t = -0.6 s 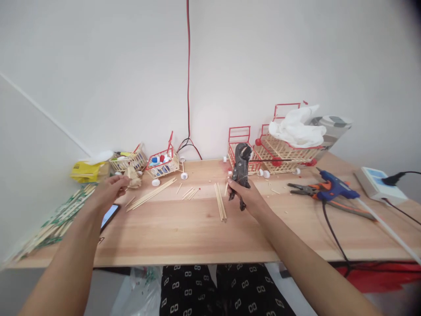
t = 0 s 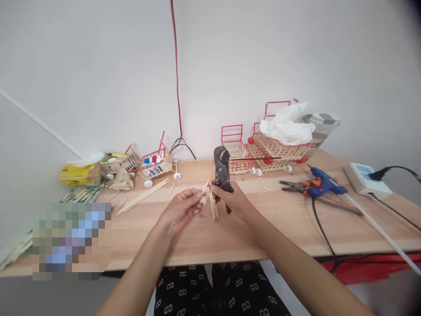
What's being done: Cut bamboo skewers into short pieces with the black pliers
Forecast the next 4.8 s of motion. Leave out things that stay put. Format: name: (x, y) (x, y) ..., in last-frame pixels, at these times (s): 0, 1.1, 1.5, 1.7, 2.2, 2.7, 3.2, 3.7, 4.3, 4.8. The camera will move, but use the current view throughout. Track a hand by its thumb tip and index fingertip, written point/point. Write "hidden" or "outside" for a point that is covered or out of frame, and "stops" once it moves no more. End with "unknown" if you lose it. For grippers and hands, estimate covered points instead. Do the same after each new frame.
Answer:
black pliers: (222, 174) (229, 171) (227, 173) (226, 173) (227, 173) (226, 174) (226, 175) (236, 190) (242, 207) (244, 208)
short bamboo stick: (210, 195) (214, 191) (214, 192) (214, 192) (214, 192) (215, 194) (214, 191) (213, 196) (222, 205) (225, 206)
short bamboo stick: (205, 188) (212, 191) (211, 192) (211, 192) (212, 191) (212, 194) (212, 191) (215, 195) (224, 204) (227, 205)
small crumpled beige scrap: (203, 200) (156, 204) (141, 205) stops
left hand: (204, 195)/(204, 195) (166, 206)/(168, 203) (213, 202)/(214, 204) (214, 201)/(215, 205) (214, 202)/(215, 205) (215, 205)/(215, 208) (216, 194)/(217, 200) (215, 204)/(217, 212) (225, 213)/(225, 220) (227, 214)/(226, 220)
right hand: (211, 186)/(213, 190) (215, 182)/(218, 190) (214, 185)/(215, 191) (213, 185)/(215, 191) (214, 185)/(216, 191) (214, 187)/(216, 194) (214, 188)/(215, 191) (235, 200)/(234, 214) (248, 219)/(255, 234) (249, 223)/(270, 236)

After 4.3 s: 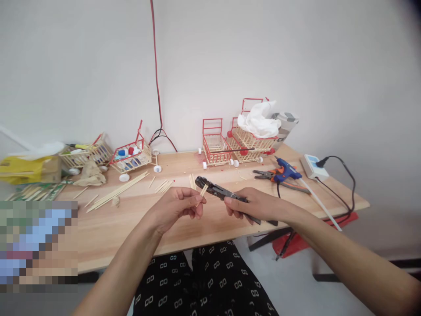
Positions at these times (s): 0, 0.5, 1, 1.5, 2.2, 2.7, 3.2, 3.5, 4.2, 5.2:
black pliers: (221, 192) (222, 194) (220, 191) (219, 190) (215, 187) (218, 187) (212, 185) (210, 182) (211, 183) (224, 187)
short bamboo stick: (203, 191) (205, 192) (206, 190) (205, 187) (202, 186) (203, 187) (199, 184) (197, 181) (195, 180) (204, 182)
short bamboo stick: (205, 190) (207, 192) (207, 189) (206, 186) (204, 186) (204, 186) (200, 184) (198, 181) (196, 179) (206, 183)
left hand: (205, 198)/(205, 205) (207, 200)/(207, 205) (209, 194)/(206, 198) (206, 192)/(205, 196) (205, 191)/(202, 196) (206, 191)/(202, 196) (203, 189)/(198, 193) (201, 187)/(197, 190) (198, 184)/(194, 189) (204, 185)/(202, 192)
right hand: (226, 202)/(232, 216) (226, 206)/(244, 215) (220, 197)/(240, 209) (218, 196)/(236, 209) (217, 192)/(235, 205) (218, 193)/(235, 207) (214, 190)/(228, 202) (212, 188)/(225, 198) (212, 195)/(219, 194) (227, 200)/(238, 199)

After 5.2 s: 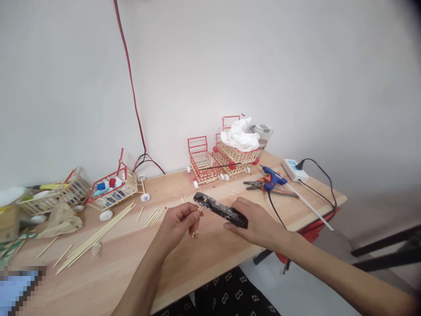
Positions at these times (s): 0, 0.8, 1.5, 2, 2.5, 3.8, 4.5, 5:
black pliers: (220, 210) (210, 206) (212, 206) (211, 200) (210, 202) (210, 205) (203, 206) (200, 208)
short bamboo stick: (199, 210) (192, 206) (192, 206) (185, 199) (191, 203) (192, 205) (186, 207) (182, 210)
short bamboo stick: (201, 210) (193, 205) (194, 205) (187, 198) (193, 202) (194, 204) (188, 206) (184, 208)
left hand: (200, 213)/(199, 221) (196, 210)/(195, 216) (191, 210)/(189, 221) (186, 204)/(189, 211) (191, 207)/(195, 213) (193, 209)/(195, 215) (188, 211)/(189, 217) (183, 215)/(185, 218)
right hand: (226, 225)/(236, 221) (215, 217)/(230, 223) (216, 216)/(229, 220) (212, 210)/(224, 224) (213, 215)/(217, 219) (216, 218)/(219, 222) (206, 217)/(218, 223) (203, 222)/(214, 228)

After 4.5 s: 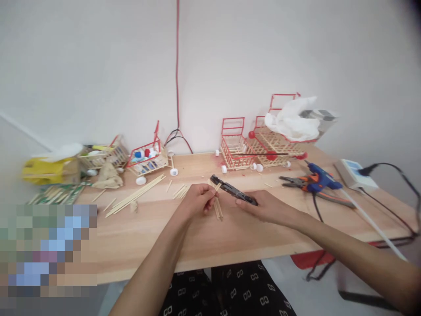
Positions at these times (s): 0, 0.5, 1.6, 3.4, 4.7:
black pliers: (234, 190) (230, 192) (237, 168) (233, 167) (227, 155)
short bamboo stick: (216, 188) (212, 189) hidden hidden (219, 180)
short bamboo stick: (218, 187) (214, 188) (155, 185) hidden hidden
short bamboo stick: (99, 196) hidden hidden hidden (219, 179)
left hand: (218, 192)/(218, 198) (212, 194)/(214, 198) (155, 189)/(157, 189) unknown
right hand: (237, 202)/(248, 211) (232, 206)/(242, 214) (232, 175)/(229, 183) (228, 177)/(227, 185) (218, 170)/(222, 179)

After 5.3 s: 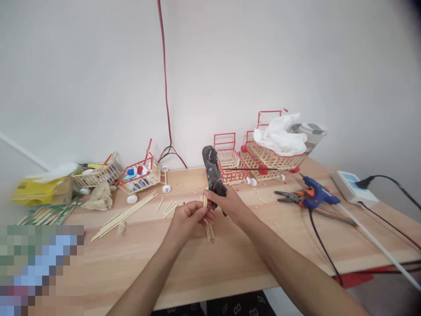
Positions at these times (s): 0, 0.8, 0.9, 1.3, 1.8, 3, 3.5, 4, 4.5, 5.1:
black pliers: (214, 175) (210, 176) (208, 178) (210, 179) hidden (230, 223) (227, 221) (234, 202) (207, 187) (221, 181)
short bamboo stick: (206, 201) (204, 203) (203, 204) (196, 197) (204, 211) (207, 220) (208, 220) (211, 210) (204, 211) hidden
short bamboo stick: (204, 202) (203, 204) (202, 205) (198, 195) (206, 208) (209, 218) (210, 218) (213, 208) (201, 208) (162, 205)
left hand: (208, 208)/(212, 212) (202, 203)/(205, 206) (203, 203)/(205, 206) (198, 204)/(200, 208) (207, 216)/(208, 220) (209, 227)/(211, 237) (210, 226)/(211, 236) (215, 216)/(213, 220) (207, 218)/(206, 223) (159, 209)/(158, 216)

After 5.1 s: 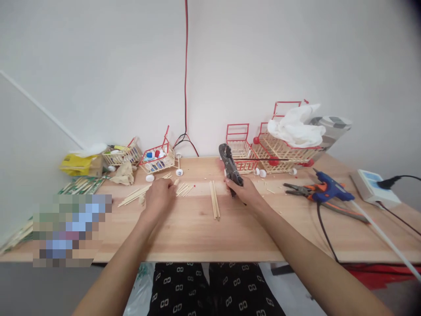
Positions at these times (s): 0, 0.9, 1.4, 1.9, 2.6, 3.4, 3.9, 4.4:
black pliers: (230, 167) (231, 167) (231, 166) (230, 169) (193, 183) (214, 174) stops
short bamboo stick: hidden hidden hidden hidden (194, 200) (204, 208) stops
short bamboo stick: hidden hidden (117, 198) (165, 207) (196, 212) (201, 210) (201, 210) (205, 210)
left hand: (173, 186)/(172, 192) (129, 197)/(129, 198) (119, 198)/(118, 202) (169, 209)/(169, 211) (200, 218)/(199, 217) (203, 221)/(208, 225) (202, 211)/(208, 210) (208, 208)/(209, 210)
right hand: (226, 179)/(228, 183) (225, 180)/(228, 185) (226, 179)/(228, 184) (225, 182)/(227, 187) (195, 203)/(194, 201) (202, 194)/(209, 205) (203, 196)/(210, 202) (204, 196)/(211, 201)

